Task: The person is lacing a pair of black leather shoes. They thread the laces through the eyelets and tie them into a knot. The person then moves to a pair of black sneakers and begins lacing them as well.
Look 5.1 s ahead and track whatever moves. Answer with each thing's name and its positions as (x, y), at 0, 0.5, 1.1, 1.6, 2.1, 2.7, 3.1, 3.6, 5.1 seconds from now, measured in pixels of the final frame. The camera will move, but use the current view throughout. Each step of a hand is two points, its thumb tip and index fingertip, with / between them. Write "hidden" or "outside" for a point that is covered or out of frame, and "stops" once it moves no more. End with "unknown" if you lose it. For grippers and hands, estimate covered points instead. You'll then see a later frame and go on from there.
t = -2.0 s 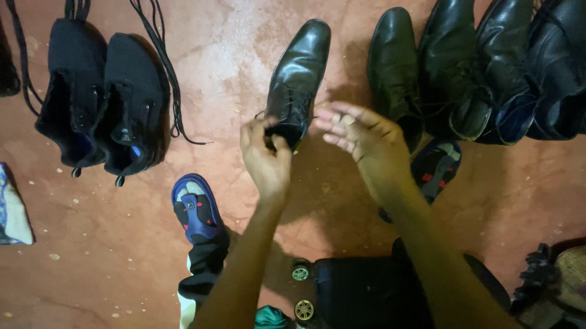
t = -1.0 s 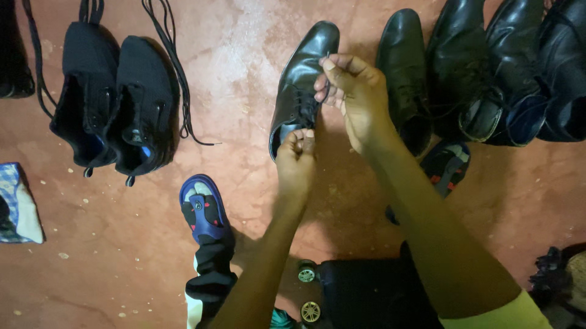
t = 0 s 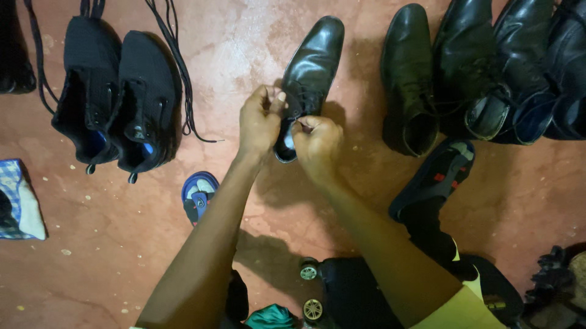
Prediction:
thin black dress shoe lace: (298, 108) (289, 104) (292, 100) (288, 98) (280, 108) (307, 105) stops
left hand: (284, 95)/(285, 100) (292, 107)/(292, 100) (280, 98)/(280, 95) (282, 86)/(285, 98) (264, 79)/(261, 109) (296, 114)/(295, 98) (309, 121)/(309, 119) (313, 120)/(311, 121) (305, 118)/(299, 117)
right hand: (295, 126)/(295, 125) (297, 118)/(297, 114) (308, 119)/(310, 108) (308, 111)/(303, 100) (284, 145)/(273, 128) (321, 120)/(322, 114) (324, 119)/(322, 113) (322, 121)/(320, 113) (321, 121)/(343, 102)

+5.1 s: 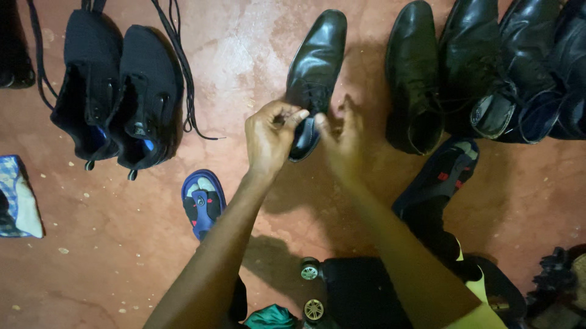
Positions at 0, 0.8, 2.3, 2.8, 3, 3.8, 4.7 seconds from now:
black leather dress shoe: (315, 80) (343, 57) (373, 83) stops
thin black dress shoe lace: (307, 102) (353, 76) hidden hidden hidden hidden hidden
left hand: (304, 112)/(298, 112) (348, 91)/(335, 99) (400, 77)/(396, 46) (42, 193)/(101, 145) outside outside outside/(1, 208)
right hand: (321, 117)/(344, 96) (362, 99)/(368, 85) (501, 42)/(413, 49) (135, 52)/(141, 47) outside outside (140, 75)/(144, 88)

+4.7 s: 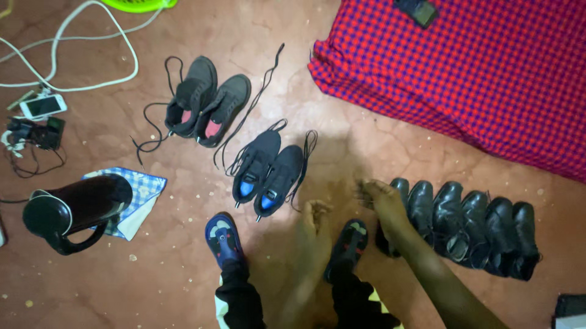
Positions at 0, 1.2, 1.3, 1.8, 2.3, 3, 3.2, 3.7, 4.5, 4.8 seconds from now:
black sneaker with blue insole: (280, 180) (299, 168) (300, 166) (305, 179) (337, 186) (323, 175) (306, 177) stops
long flat black shoelace: (306, 164) (321, 160) (319, 160) (362, 186) (394, 189) (355, 190) (343, 206) (321, 189) (313, 200) (302, 199)
left hand: (324, 213)/(325, 210) (282, 186)/(275, 176) (288, 192)/(284, 190) (304, 202)/(307, 191) (340, 208)/(337, 194) (331, 203)/(334, 199) (336, 200)/(342, 203) (298, 208)/(303, 209) (228, 224)/(238, 224) (254, 225)/(257, 228)
right hand: (367, 184)/(357, 185) (320, 177)/(327, 176) (319, 174)/(324, 175) (369, 186)/(367, 190) (394, 189)/(390, 183) (353, 190)/(353, 193) (343, 201)/(340, 205) (361, 173)/(358, 183) (469, 152)/(453, 152) (372, 174)/(375, 174)

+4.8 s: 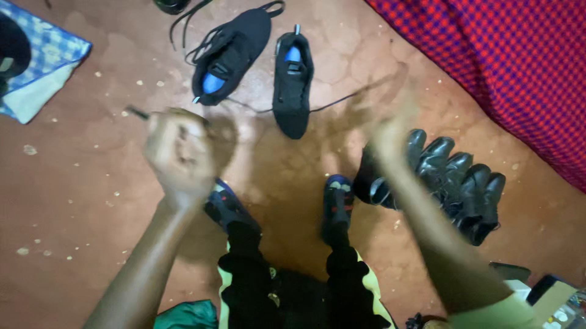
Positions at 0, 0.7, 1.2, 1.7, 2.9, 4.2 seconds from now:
black sneaker with blue insole: (293, 85) (293, 85) (293, 85) (293, 85) (293, 85) (307, 100)
long flat black shoelace: (293, 111) (286, 112) (316, 84) (345, 110) (356, 125) (363, 130)
left hand: (193, 128)/(198, 137) (116, 62)/(124, 73) (127, 75)/(131, 87) (293, 147)/(297, 140) (302, 137)/(298, 136) (304, 115)/(304, 108)
right hand: (379, 119)/(382, 119) (366, 146)/(362, 144) (466, 96)/(457, 112) (304, 149)/(304, 119) (309, 143)/(301, 128) (319, 118)/(316, 117)

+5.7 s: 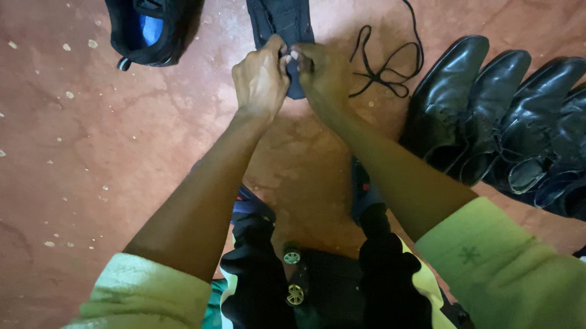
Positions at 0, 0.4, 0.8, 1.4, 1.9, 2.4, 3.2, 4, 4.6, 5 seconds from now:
black sneaker with blue insole: (282, 32) (281, 32) (253, 21) stops
long flat black shoelace: (383, 69) (385, 66) (338, 63) (275, 67) (181, 109) outside hidden hidden hidden hidden
left hand: (285, 56)/(281, 50) (263, 66)/(262, 57) (135, 68)/(144, 64) (86, 140)/(69, 145) outside/(6, 209) unknown
right hand: (300, 53)/(296, 48) (302, 60)/(305, 46) (310, 70)/(314, 56) (393, 56)/(394, 45) (412, 65)/(390, 44) (557, 116)/(520, 67) unknown

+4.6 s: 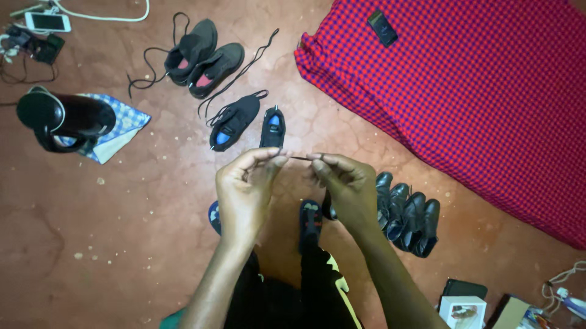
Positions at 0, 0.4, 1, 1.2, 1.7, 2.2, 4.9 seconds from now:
long flat black shoelace: (299, 158) (300, 160) (306, 148) (304, 152) (305, 141) (304, 160) (282, 167)
left hand: (282, 160)/(281, 151) (292, 152)/(289, 143) (300, 155)/(301, 144) (302, 156)/(302, 146) (303, 142)/(299, 131) (295, 157)/(297, 151) (281, 215)/(268, 204)
right hand: (317, 164)/(310, 158) (311, 164)/(306, 152) (306, 157)/(304, 142) (304, 158)/(302, 145) (309, 150)/(306, 139) (307, 139)/(302, 140) (288, 147)/(290, 153)

